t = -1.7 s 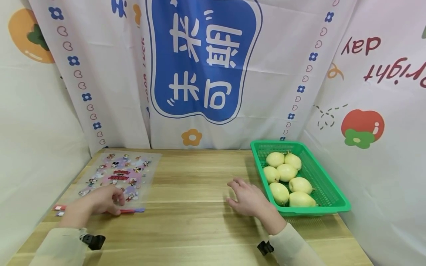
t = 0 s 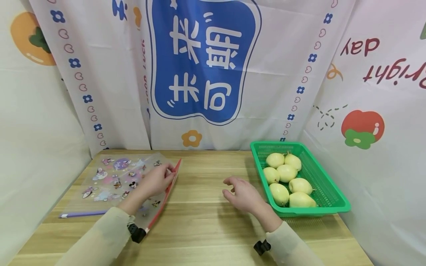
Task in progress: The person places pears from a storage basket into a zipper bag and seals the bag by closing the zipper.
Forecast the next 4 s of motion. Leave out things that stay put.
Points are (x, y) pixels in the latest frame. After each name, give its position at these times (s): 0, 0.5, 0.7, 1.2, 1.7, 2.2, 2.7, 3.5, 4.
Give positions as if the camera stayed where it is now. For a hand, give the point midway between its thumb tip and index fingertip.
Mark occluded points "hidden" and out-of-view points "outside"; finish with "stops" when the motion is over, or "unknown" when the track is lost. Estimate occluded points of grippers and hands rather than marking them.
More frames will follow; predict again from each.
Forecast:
clear cartoon bag with red zipper: (154, 203) (180, 198) (188, 195) (193, 193) (196, 191) (197, 193) (190, 184) (186, 186) (192, 185)
left hand: (170, 173) (191, 165) (197, 163) (204, 161) (201, 157) (205, 167) (186, 156) (179, 158) (191, 156)
right hand: (217, 186) (205, 181) (204, 178) (201, 176) (204, 178) (205, 172) (213, 166) (217, 165) (218, 165)

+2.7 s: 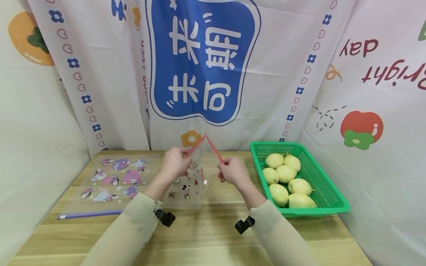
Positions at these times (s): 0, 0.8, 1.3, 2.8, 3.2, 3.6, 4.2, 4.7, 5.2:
pale yellow pear: (270, 176) (270, 176) (270, 176) (270, 176) (270, 176) (270, 176) (268, 175) (271, 162) (269, 140)
right hand: (213, 167) (217, 166) (217, 166) (254, 154) (258, 168) (261, 175) (261, 176) (265, 158) (264, 137)

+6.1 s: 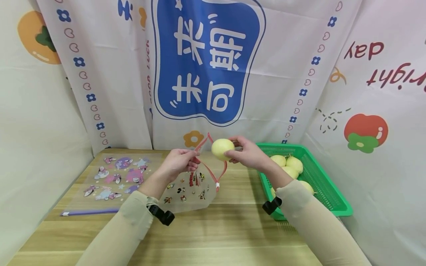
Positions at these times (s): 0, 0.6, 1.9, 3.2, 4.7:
pale yellow pear: (223, 149) (213, 160) (198, 181) stops
pale yellow pear: (290, 174) (290, 174) (290, 174) (290, 174) (281, 177)
right hand: (220, 147) (208, 158) (212, 162) (281, 164) (277, 175)

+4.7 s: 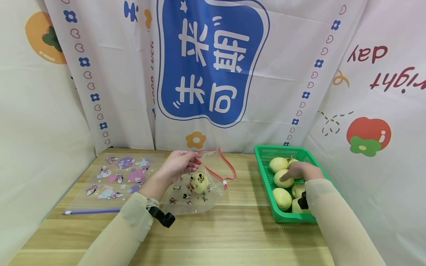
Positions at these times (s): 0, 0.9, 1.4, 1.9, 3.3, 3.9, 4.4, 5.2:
clear cartoon bag with red zipper: (196, 188) (196, 187) (196, 188) (196, 187) (197, 187) (193, 185) (190, 182) (191, 181)
pale yellow pear: (200, 183) (200, 183) (201, 183) (201, 183) (201, 182) (197, 181) (183, 178) (181, 178)
pale yellow pear: (284, 179) (286, 174) (287, 155) (274, 144) (219, 162) (214, 163) (194, 183) (195, 184)
left hand: (195, 156) (194, 156) (194, 156) (194, 156) (195, 155) (194, 152) (192, 147) (192, 149)
right hand: (280, 176) (281, 171) (280, 157) (269, 143) (213, 162) (207, 163) (203, 163) (221, 159)

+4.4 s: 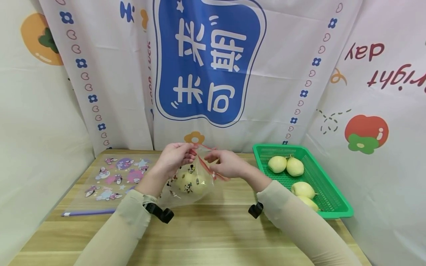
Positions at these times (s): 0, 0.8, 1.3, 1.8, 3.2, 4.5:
pale yellow pear: (303, 190) (303, 190) (303, 190) (303, 190) (300, 191) (289, 161)
right hand: (202, 163) (219, 159) (245, 156) (279, 164) (292, 188) (283, 156)

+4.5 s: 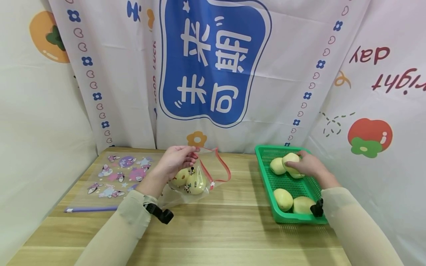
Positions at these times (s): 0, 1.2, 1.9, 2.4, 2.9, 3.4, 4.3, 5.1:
pale yellow pear: (196, 184) (196, 184) (196, 184) (194, 184) (191, 193) stops
pale yellow pear: (292, 163) (248, 145) (220, 160) (210, 166) (195, 178) stops
right hand: (285, 158) (241, 143) (216, 158) (204, 164) (198, 170) (210, 166) (247, 159) (267, 180)

